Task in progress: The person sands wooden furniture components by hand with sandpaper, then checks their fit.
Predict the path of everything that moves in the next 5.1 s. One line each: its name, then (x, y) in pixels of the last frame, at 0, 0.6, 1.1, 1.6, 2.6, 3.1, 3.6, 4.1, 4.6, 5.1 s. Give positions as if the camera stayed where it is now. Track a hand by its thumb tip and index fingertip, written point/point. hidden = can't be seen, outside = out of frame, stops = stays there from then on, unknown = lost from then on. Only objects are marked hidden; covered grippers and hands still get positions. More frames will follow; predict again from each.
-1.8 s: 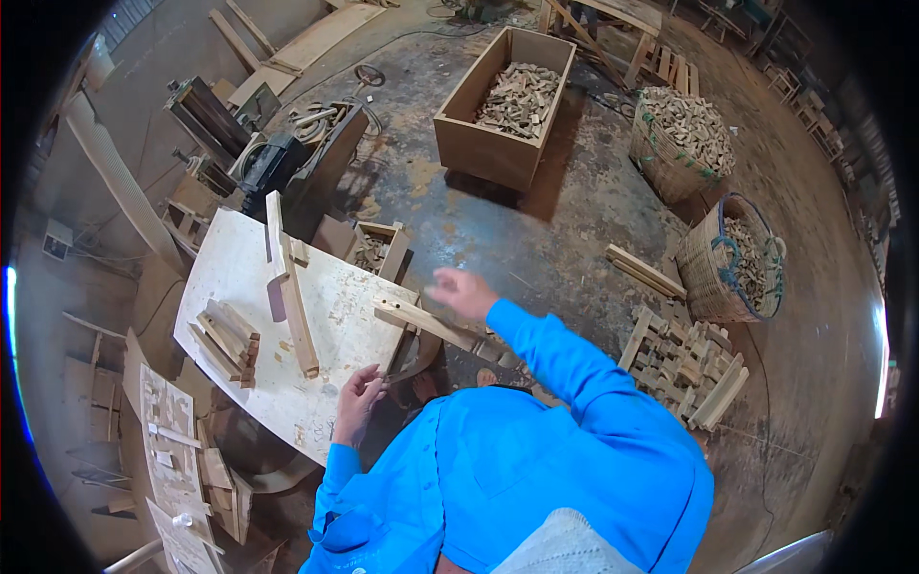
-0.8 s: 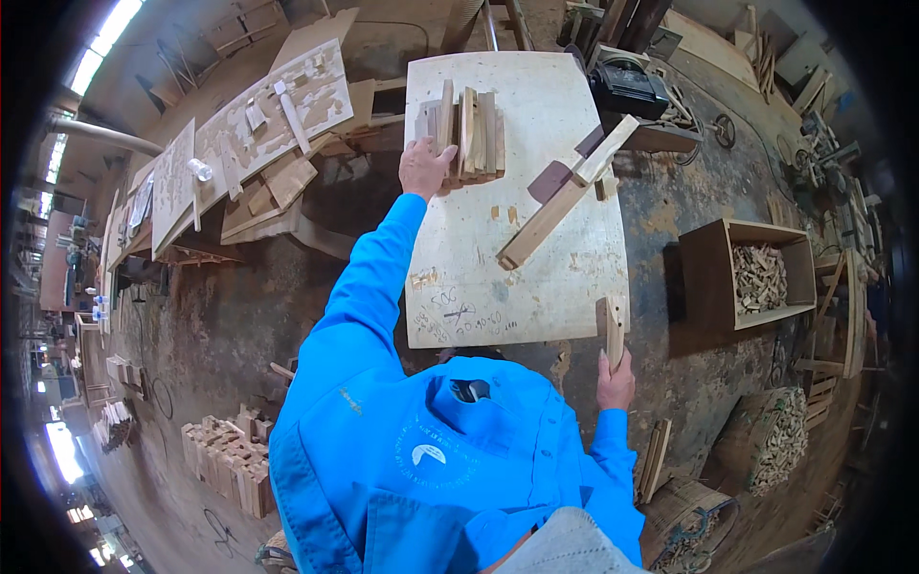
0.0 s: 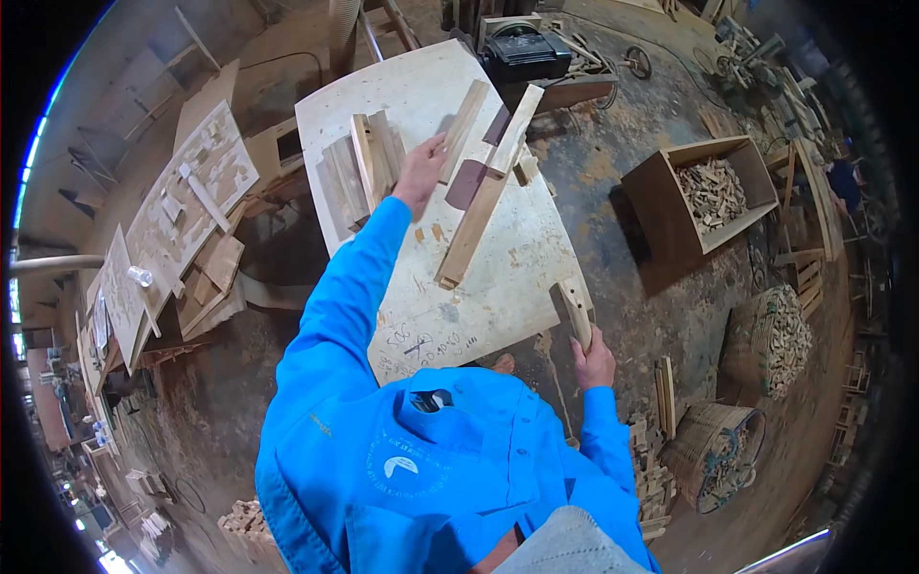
curved wooden slat: (462, 126) (471, 131) (467, 128) (471, 125) (448, 138) stops
white sliding table with wooden handle: (438, 212) (444, 209) (437, 209) (437, 206) (419, 225) stops
left hand: (447, 148)/(446, 135) (451, 149)/(452, 138) (494, 147)/(496, 140) (501, 145)/(503, 143) (414, 291)/(403, 273) (402, 307)/(382, 281) (403, 311)/(388, 285) stops
right hand: (573, 341)/(588, 322) (573, 340)/(587, 324) (578, 344)/(594, 330) (581, 348)/(595, 334) (551, 278)/(572, 245) (482, 157)/(495, 133) (478, 204)/(490, 189) (455, 250)/(473, 233) (467, 211)/(472, 191) (454, 238)/(463, 215)

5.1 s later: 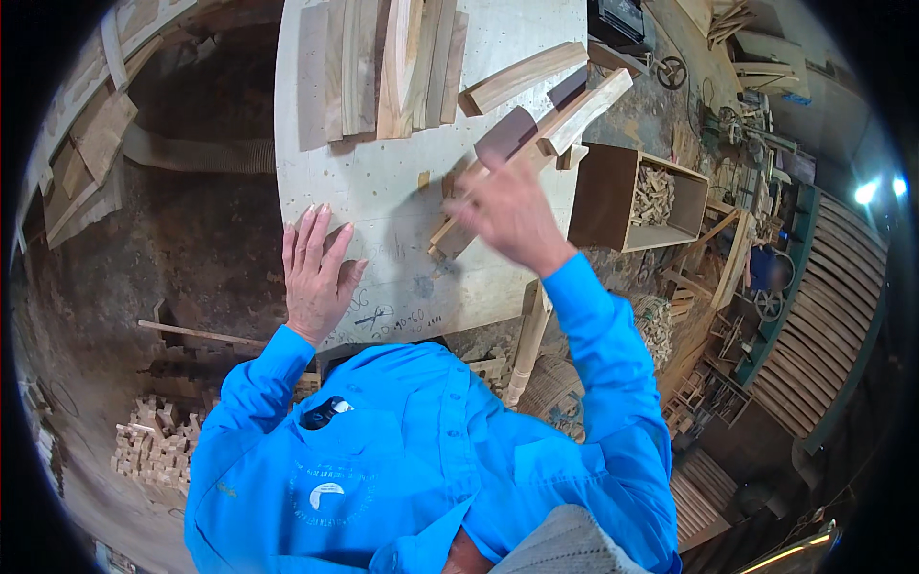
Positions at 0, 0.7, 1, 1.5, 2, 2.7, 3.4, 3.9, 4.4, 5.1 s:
curved wooden slat: (524, 76) (524, 76) (524, 76) (524, 76) (524, 76) (524, 76) (534, 47) (546, 68) (538, 57) (539, 23)
white sliding table with wooden handle: (427, 166) (427, 166) (427, 166) (427, 166) (427, 166) (439, 138) (432, 125) (432, 125) (433, 128) (439, 80)
left hand: (359, 260)/(350, 225) (358, 259)/(350, 224) (352, 259)/(343, 226) (358, 301)/(354, 262) (386, 304)/(402, 263) (332, 208)/(307, 156) (506, 67)/(495, 46) (527, 85)/(511, 70) (516, 69)/(509, 57) (517, 32)/(507, 21)
right hand: (464, 197)/(481, 169) (513, 166)/(521, 163) (436, 265)/(431, 252) (510, 258)/(523, 230) (527, 334)/(543, 317) (515, 326)/(537, 310) (507, 324)/(514, 326) (504, 323)/(514, 324) (503, 314)/(508, 312) (504, 284)/(509, 288)

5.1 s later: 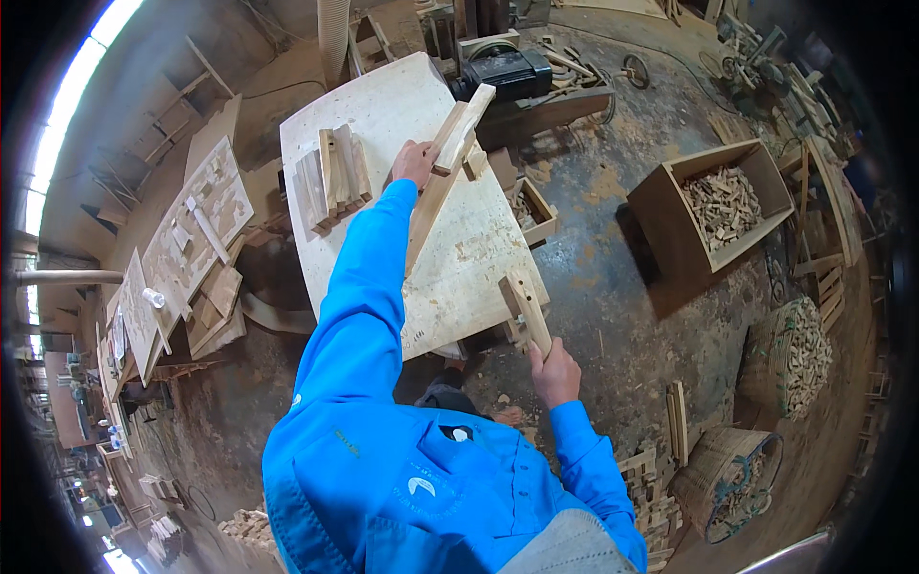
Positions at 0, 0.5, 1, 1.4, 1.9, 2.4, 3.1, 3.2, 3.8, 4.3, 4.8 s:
curved wooden slat: (445, 131) (437, 104) (431, 98) (439, 115) (441, 142) (444, 140) (439, 114) (439, 109) (431, 98) (436, 108) (433, 131)
white sliding table with wooden handle: (402, 210) (396, 173) (390, 165) (396, 190) (399, 216) (402, 225) (399, 193) (399, 187) (391, 169) (391, 196) (397, 222)
left hand: (437, 148)/(433, 144) (428, 118)/(424, 116) (426, 109)/(423, 109) (430, 131)/(429, 121) (423, 166)/(415, 160) (427, 164)/(423, 161) (428, 132)/(421, 129) (428, 128)/(421, 124) (424, 111)/(419, 109) (427, 128)/(423, 124) (412, 154)/(400, 149)
right hand: (533, 345)/(549, 350) (523, 301)/(539, 306) (518, 284)/(534, 292) (529, 313)/(546, 319) (536, 342)/(551, 347) (533, 353)/(547, 359) (523, 325)/(539, 329) (520, 316)/(537, 321) (516, 285)/(532, 293) (526, 310)/(542, 318) (532, 346)/(548, 352)

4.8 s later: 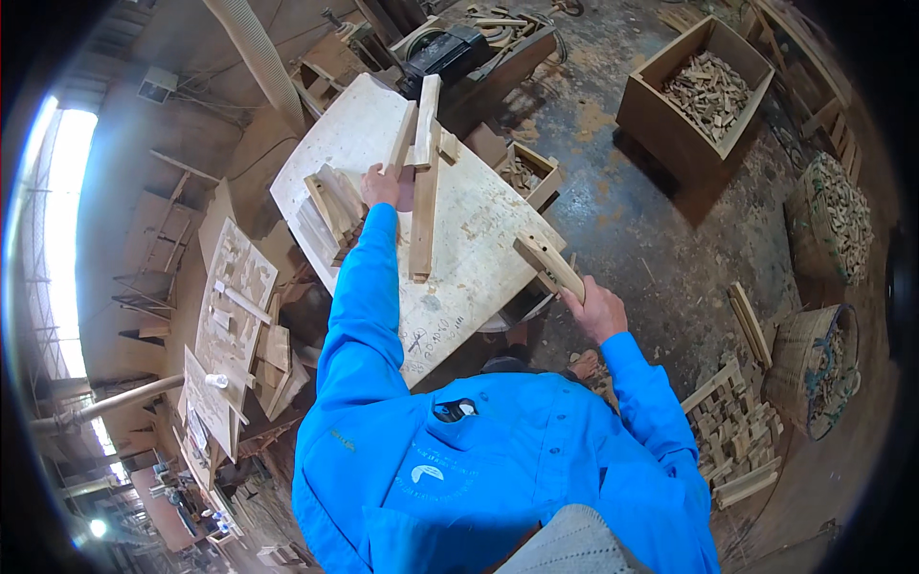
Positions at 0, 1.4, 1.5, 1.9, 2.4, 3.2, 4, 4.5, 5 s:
curved wooden slat: (402, 136) (409, 142) (418, 138) (424, 128) (409, 113) hidden (411, 128) (429, 134) (423, 122)
white sliding table with wooden handle: (402, 227) (411, 234) (419, 232) (420, 226) (400, 200) (352, 183) (412, 208) (415, 228) (411, 216)
left hand: (393, 164)/(381, 163) (412, 169)/(402, 160) (415, 162)/(409, 158) (421, 149)/(417, 148) (407, 128)/(402, 129) (362, 120)/(358, 118) (401, 143)/(394, 134) (425, 150)/(422, 150) (421, 134)/(415, 135)
right hand: (565, 292)/(583, 293) (579, 310)/(597, 311) (580, 310)/(598, 310) (579, 310)/(596, 309) (562, 285)/(578, 282) (515, 243)/(535, 243) (559, 291)/(578, 293) (582, 311)/(599, 310) (574, 304)/(590, 302)

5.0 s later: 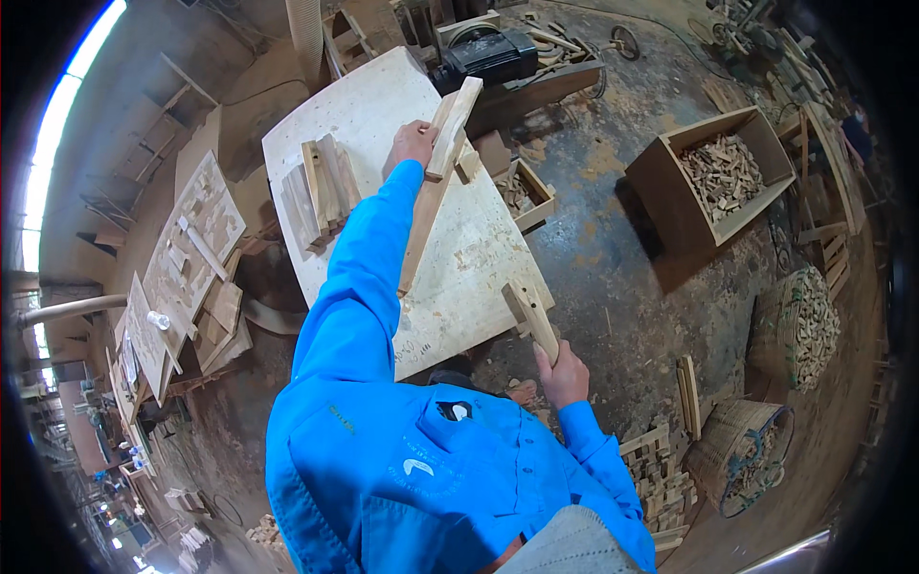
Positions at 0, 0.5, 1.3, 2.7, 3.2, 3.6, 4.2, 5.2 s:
curved wooden slat: (441, 115) (427, 89) (419, 84) (441, 108) (424, 85) (420, 74) (437, 92) (452, 118)
white sliding table with wooden handle: (399, 212) (384, 177) (375, 171) (395, 207) (379, 173) (373, 152) (389, 182) (399, 224)
left hand: (435, 128)/(428, 126) (422, 98)/(416, 100) (420, 90)/(414, 91) (436, 121)/(431, 125) (420, 94)/(416, 99) (416, 80)/(413, 84) (432, 96)/(430, 96) (444, 125)/(440, 126)
right hand: (538, 349)/(553, 350) (522, 311)/(539, 313) (520, 292)/(536, 296) (539, 347)/(554, 348) (522, 304)/(538, 307) (513, 276)/(531, 282) (536, 312)/(549, 316) (546, 367)/(560, 366)

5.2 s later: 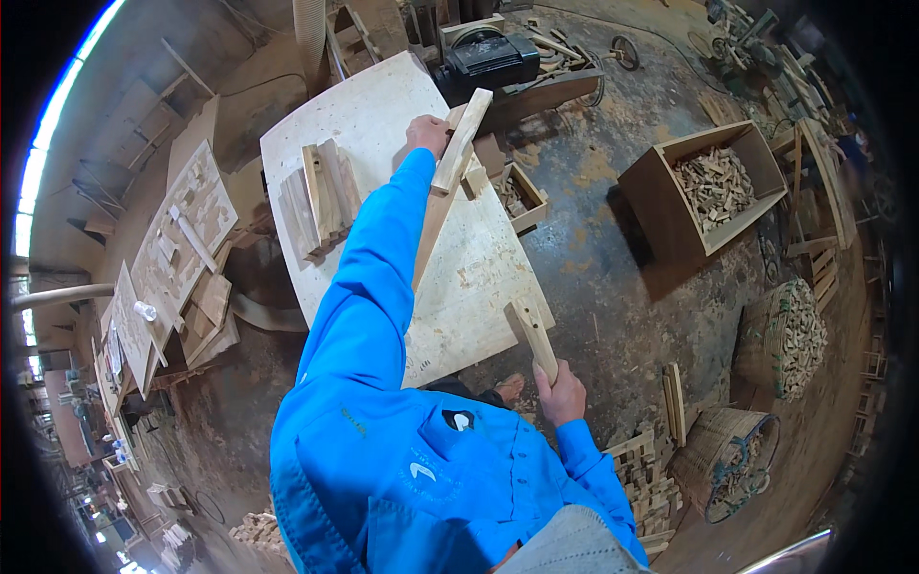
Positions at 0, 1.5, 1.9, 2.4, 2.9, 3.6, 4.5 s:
curved wooden slat: (454, 118) (429, 72) (443, 82) (435, 120) (456, 284) hidden hidden
white sliding table with wooden handle: (396, 220) (373, 152) (384, 168) (385, 197) (369, 230) (384, 234) (401, 223)
left hand: (445, 124)/(441, 125) (429, 70)/(425, 76) (439, 81)/(435, 85) (434, 121)/(427, 119) (454, 295)/(456, 281) (456, 305)/(443, 282) (409, 280)/(381, 257)
right hand: (538, 368)/(551, 368) (513, 287)/(531, 293) (527, 307)/(541, 311) (536, 332)/(549, 333) (534, 335)/(549, 315) (537, 325)/(535, 317) (566, 407)/(576, 410)

